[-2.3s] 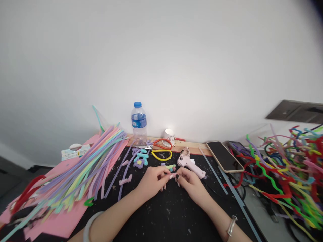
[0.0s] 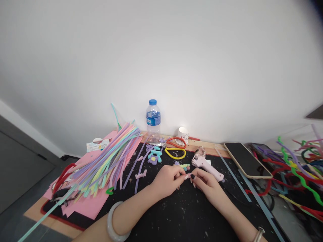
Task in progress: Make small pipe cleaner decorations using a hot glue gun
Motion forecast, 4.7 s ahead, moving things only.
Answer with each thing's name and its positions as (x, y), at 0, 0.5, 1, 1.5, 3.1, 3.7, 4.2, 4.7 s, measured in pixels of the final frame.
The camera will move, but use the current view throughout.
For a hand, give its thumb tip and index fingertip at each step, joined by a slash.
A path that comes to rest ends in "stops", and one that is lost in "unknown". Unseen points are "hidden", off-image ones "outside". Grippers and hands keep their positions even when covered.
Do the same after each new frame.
short folded pink pipe cleaner piece: (188, 176) (188, 176) (189, 177) (188, 177) (186, 170) (182, 172) (183, 181) (183, 181)
pastel pipe cleaner flower wreath with mint top: hidden hidden hidden hidden (316, 213) (316, 213) (281, 194) (249, 178)
left hand: (187, 176)/(186, 181) (188, 176)/(187, 180) (189, 176)/(187, 181) (188, 177)/(187, 181) (184, 169)/(183, 172) (177, 173)/(179, 171) (177, 175)/(181, 178) (180, 165)/(182, 166)
right hand: (191, 174)/(193, 184) (191, 175)/(192, 183) (191, 175)/(193, 184) (191, 175)/(194, 184) (196, 172)/(193, 173) (250, 163)/(248, 159) unknown

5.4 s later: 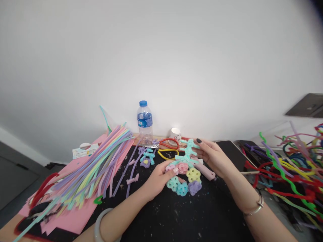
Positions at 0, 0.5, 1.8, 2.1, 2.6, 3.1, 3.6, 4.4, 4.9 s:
pastel pipe cleaner flower wreath with mint top: (185, 169) (178, 159) (182, 160) (181, 159) (181, 155) (182, 155) (178, 152) (177, 150) (175, 148)
left hand: (179, 168)/(183, 162) (169, 158)/(170, 150) (168, 156)/(173, 154) (173, 160)/(177, 154) (174, 161)/(175, 154) (174, 161)/(175, 155) (167, 156)/(167, 149) (176, 166)/(167, 149) (174, 162)/(165, 147)
right hand: (197, 141)/(192, 141) (189, 158)/(183, 152) (188, 163)/(183, 158) (189, 164)/(183, 159) (189, 160)/(184, 155) (189, 161)/(183, 155) (191, 163)/(184, 157) (192, 156)/(189, 151) (189, 160)/(184, 155)

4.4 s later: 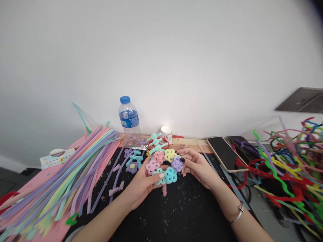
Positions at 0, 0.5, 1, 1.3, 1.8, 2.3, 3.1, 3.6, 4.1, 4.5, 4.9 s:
pastel pipe cleaner flower wreath with mint top: (162, 161) (160, 159) (160, 157) (161, 158) (159, 159) (161, 161) (168, 166) (169, 167) (167, 165) (165, 163) (165, 163)
left hand: (165, 172)/(155, 151) (162, 169)/(153, 149) (159, 167)/(149, 148) (160, 168)/(151, 148) (161, 167)/(153, 149) (163, 170)/(156, 150) (161, 167)/(169, 160) (162, 168)/(168, 162) (159, 166)/(165, 159) (156, 163)/(162, 158) (156, 163)/(162, 159)
right hand: (182, 159)/(179, 153) (179, 163)/(174, 158) (178, 164)/(176, 150) (176, 165)/(176, 153) (176, 169)/(174, 154) (174, 169)/(172, 155) (178, 173)/(178, 163) (181, 176)/(178, 164) (193, 159)/(192, 153) (190, 164)/(193, 158) (187, 164)/(191, 163)

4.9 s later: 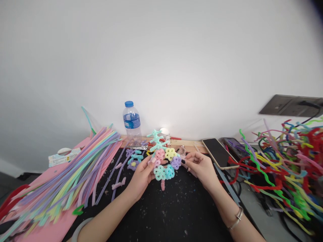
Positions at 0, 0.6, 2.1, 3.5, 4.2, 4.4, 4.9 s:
pastel pipe cleaner flower wreath with mint top: (164, 158) (167, 160) (210, 149) stops
left hand: (156, 158)/(161, 155) (159, 161)/(165, 157) (160, 162)/(162, 159) (158, 171)/(161, 163) (153, 173)/(158, 170) (154, 172)/(157, 172) (155, 171)/(159, 169)
right hand: (183, 159)/(187, 159) (183, 160)/(186, 158) (222, 151)/(223, 143) (165, 185)/(163, 179) (173, 186)/(166, 185) (175, 184)/(169, 185) (177, 183)/(172, 183)

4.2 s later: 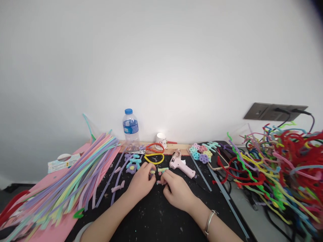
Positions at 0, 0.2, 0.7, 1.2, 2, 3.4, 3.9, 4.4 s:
short folded pink pipe cleaner piece: (159, 182) (161, 182) (163, 181) (163, 180) (166, 182) (164, 179) stops
left hand: (151, 175)/(156, 172) (152, 175)/(155, 174) (152, 173)/(156, 171) (151, 173)/(156, 172) (153, 166)/(151, 174) (158, 179)/(163, 174) (157, 179)/(163, 177) (159, 176)/(163, 175)
right hand: (169, 187)/(163, 186) (171, 185)/(166, 185) (173, 184)/(168, 183) (173, 182)/(167, 182) (172, 173)/(170, 177) (172, 179)/(169, 178) stops

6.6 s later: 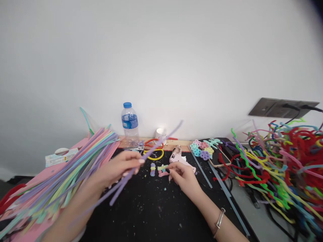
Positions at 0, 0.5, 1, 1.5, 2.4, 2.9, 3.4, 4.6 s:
pair of long purple pipe cleaners: (134, 171) (162, 184) (160, 182) (162, 181) (159, 188) (159, 187) (159, 187) (160, 181)
left hand: (144, 161)/(140, 166) (168, 177)/(166, 187) (164, 170)/(164, 180) (166, 173)/(163, 185) (169, 178)/(167, 190) (168, 176)/(165, 188) (170, 174)/(167, 187) (171, 167)/(170, 178)
right hand: (168, 169)/(168, 171) (167, 167)/(168, 171) (168, 167)/(168, 166) (176, 159)/(176, 158) (170, 164)/(171, 167) (166, 168)/(167, 174) (172, 165)/(172, 173) (176, 164)/(170, 162)

